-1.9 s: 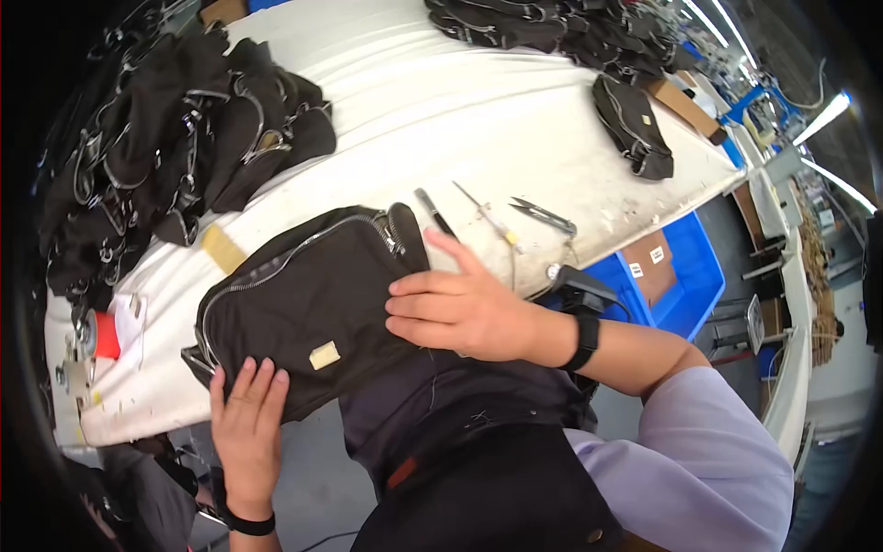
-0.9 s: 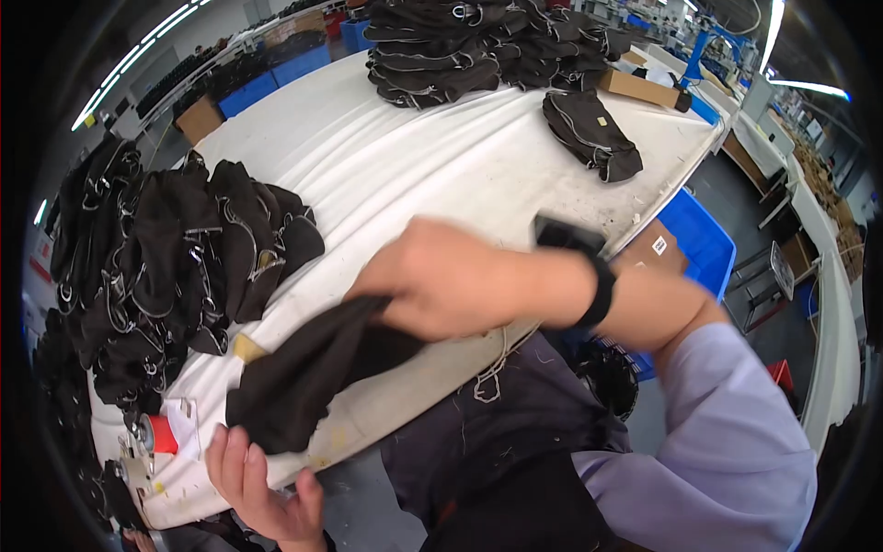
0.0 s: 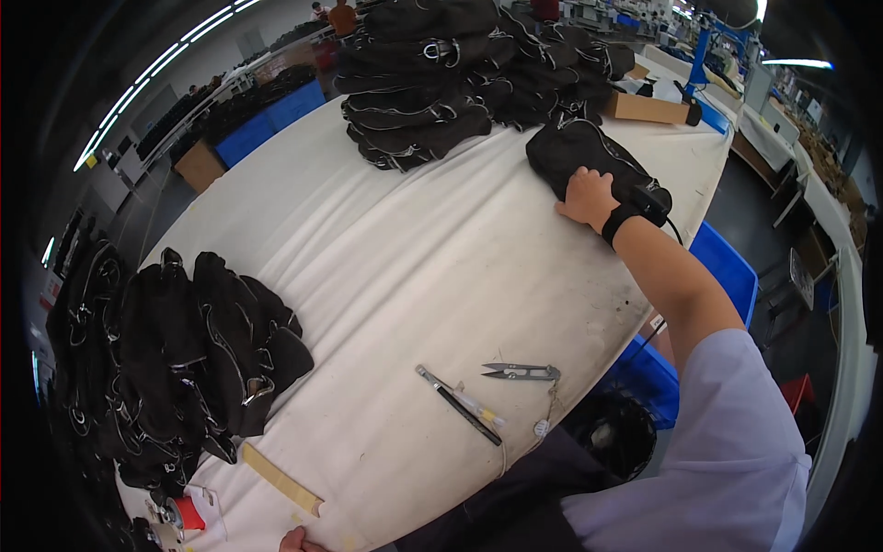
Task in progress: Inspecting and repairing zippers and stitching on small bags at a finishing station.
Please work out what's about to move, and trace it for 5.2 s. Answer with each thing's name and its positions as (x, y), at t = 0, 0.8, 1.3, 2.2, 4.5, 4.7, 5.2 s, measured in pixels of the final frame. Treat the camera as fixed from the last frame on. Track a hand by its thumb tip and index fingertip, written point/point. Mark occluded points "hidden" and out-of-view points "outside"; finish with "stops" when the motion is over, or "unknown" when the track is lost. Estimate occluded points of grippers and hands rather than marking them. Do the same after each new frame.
black zippered bag with tan label: (586, 155) (634, 157) (630, 158) (621, 163) (627, 177) stops
black zippered bag with tan label: (651, 197) (672, 203) (675, 203) hidden hidden hidden hidden
left hand: (305, 541)/(302, 531) (301, 542)/(295, 531) (302, 540)/(295, 529) (315, 540)/(307, 528) outside outside outside
right hand: (574, 199)/(583, 191) (602, 173)/(608, 146) (591, 167)/(602, 148) (649, 211)/(645, 186) unknown

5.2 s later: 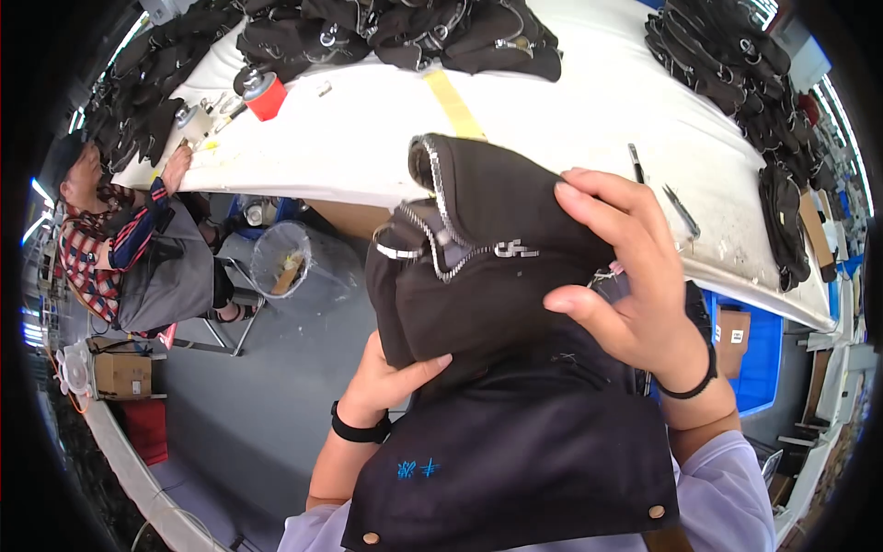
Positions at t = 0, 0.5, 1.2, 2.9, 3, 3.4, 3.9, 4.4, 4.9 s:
black zippered bag with plaid lining: (483, 262) (500, 229) (487, 195) (486, 196) (487, 196) (489, 188) (496, 188) (485, 198) (494, 191)
left hand: (446, 357)/(447, 327) (476, 326)/(479, 311) (463, 211)/(433, 175) (445, 163)/(428, 153) (452, 166)/(428, 152) (455, 174)/(452, 166) (460, 172)/(463, 164) (446, 177)/(431, 172) (465, 176)/(462, 168)
right hand: (549, 303)/(569, 191) (521, 180)/(545, 153) (524, 135)/(519, 147) (521, 131)/(518, 144) (521, 131)/(518, 143) (518, 132)/(516, 142) stops

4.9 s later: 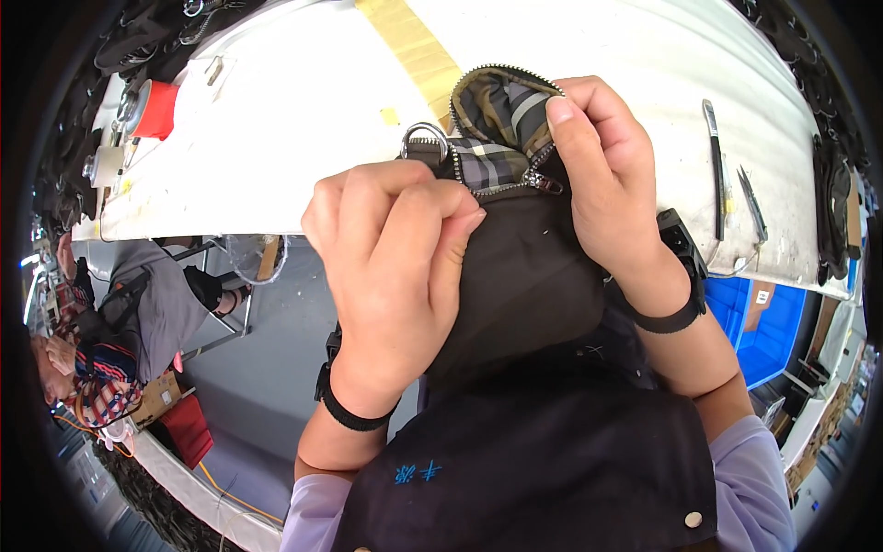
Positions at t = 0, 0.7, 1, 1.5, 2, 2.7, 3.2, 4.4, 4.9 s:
black zippered bag with plaid lining: (513, 241) (494, 241) (501, 239) (510, 242) (516, 303) (577, 397) (595, 403) (587, 420) (585, 436)
awl with clear handle on a string: (727, 193) (727, 193) (727, 193) (727, 193) (727, 193) (727, 193) (722, 176) (707, 413) (701, 432)
left hand: (455, 206)/(449, 203) (471, 204)/(431, 184) (474, 202)/(455, 184) (465, 188)/(464, 190) (505, 307)/(467, 215) (569, 391)/(562, 363) (580, 395)/(585, 358) (593, 384)/(595, 358) (597, 390)/(589, 404)
right hand: (543, 110)/(546, 116) (507, 197)/(510, 191) (509, 194)/(512, 188) (512, 192)/(515, 186) (531, 288)/(546, 285) (730, 220)/(727, 198) (723, 198)/(723, 172) (734, 392)/(686, 373) (701, 422)/(688, 400)

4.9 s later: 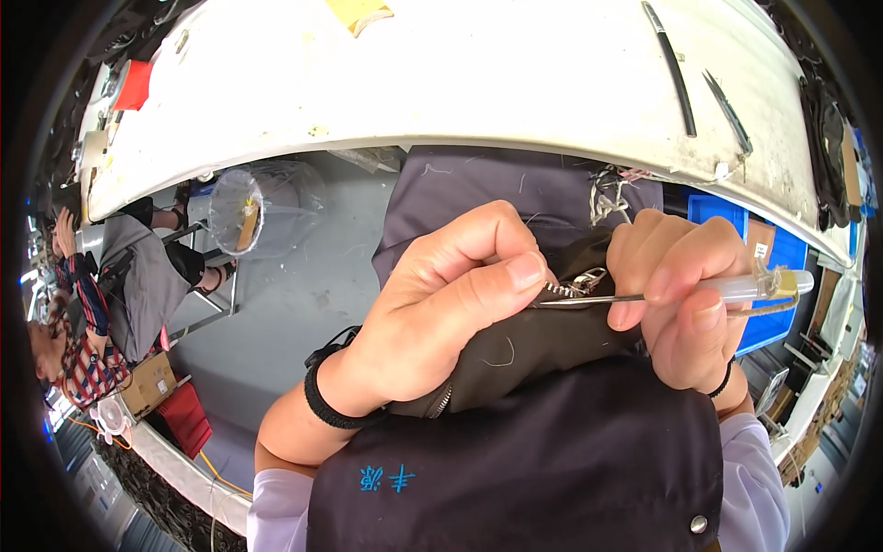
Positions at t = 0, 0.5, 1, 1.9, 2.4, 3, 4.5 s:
black zippered bag with plaid lining: (517, 335) (524, 335) (530, 336) (534, 346) (539, 340) (542, 330) (530, 327)
awl with clear handle on a string: (690, 291) (673, 364) (652, 401) (662, 253) (698, 299) (683, 349) (658, 253)
left hand: (521, 259)/(523, 293) (524, 266)/(535, 298) (532, 269)/(545, 298) (544, 283)/(551, 302) (550, 275)/(553, 294) (533, 348)/(555, 294) (546, 324)/(563, 279)
right hand: (693, 306)/(667, 279) (654, 428)/(640, 357) (623, 466)/(629, 396) (678, 225)/(638, 262) (689, 309)/(647, 315) (681, 396)/(648, 349) (660, 242)/(616, 273)

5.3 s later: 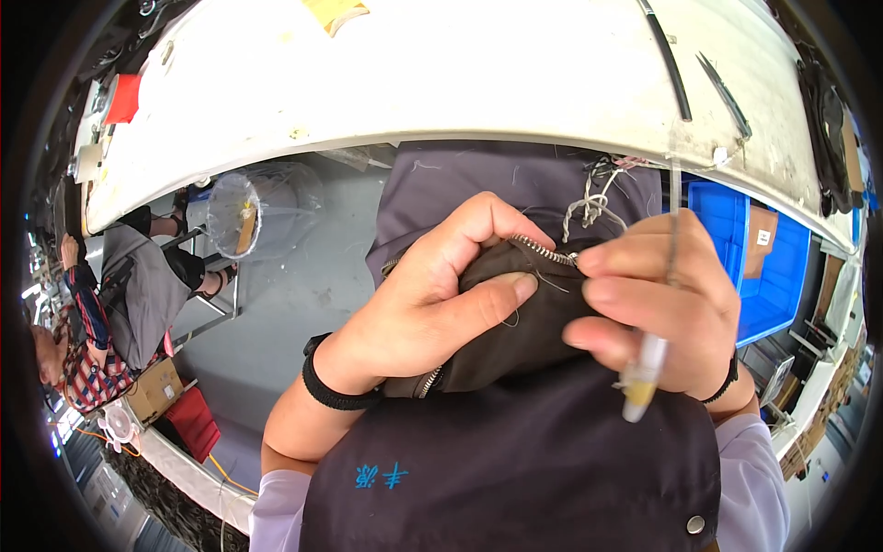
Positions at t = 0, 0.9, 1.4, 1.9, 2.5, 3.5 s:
black zippered bag with plaid lining: (504, 320) (500, 321) (508, 308) (533, 308) (519, 336) (499, 321)
awl with clear handle on a string: (662, 304) (623, 286) (640, 290) (752, 245) (752, 92) (753, 85)
left hand: (525, 288)/(539, 250) (529, 283)/(544, 246) (521, 276)/(534, 223) (504, 300)/(508, 253) (468, 452)/(481, 482) (479, 402)/(485, 416)
right hand: (564, 334)/(597, 289) (561, 269)/(577, 276) (576, 305)/(599, 298) (694, 243)/(709, 231) (760, 109)/(754, 67) (549, 405)/(550, 369)

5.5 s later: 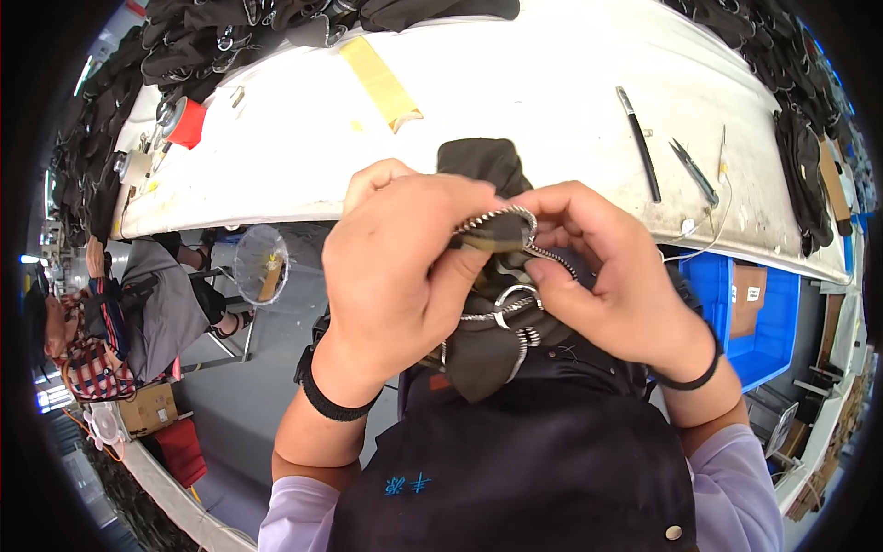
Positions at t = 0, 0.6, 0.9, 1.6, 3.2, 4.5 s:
black zippered bag with plaid lining: (490, 276) (488, 315) (491, 318) (488, 316) (449, 326) (473, 307)
left hand: (485, 221)/(473, 205) (437, 248)/(445, 258) (431, 250)/(456, 261) (454, 274)/(447, 252) (376, 300)/(372, 299) (459, 401)/(444, 330)
right hand: (531, 266)/(526, 206) (483, 339)/(495, 291) (500, 345)/(504, 310) (484, 348)/(525, 315) (472, 333)/(485, 299) (488, 285)/(505, 263)

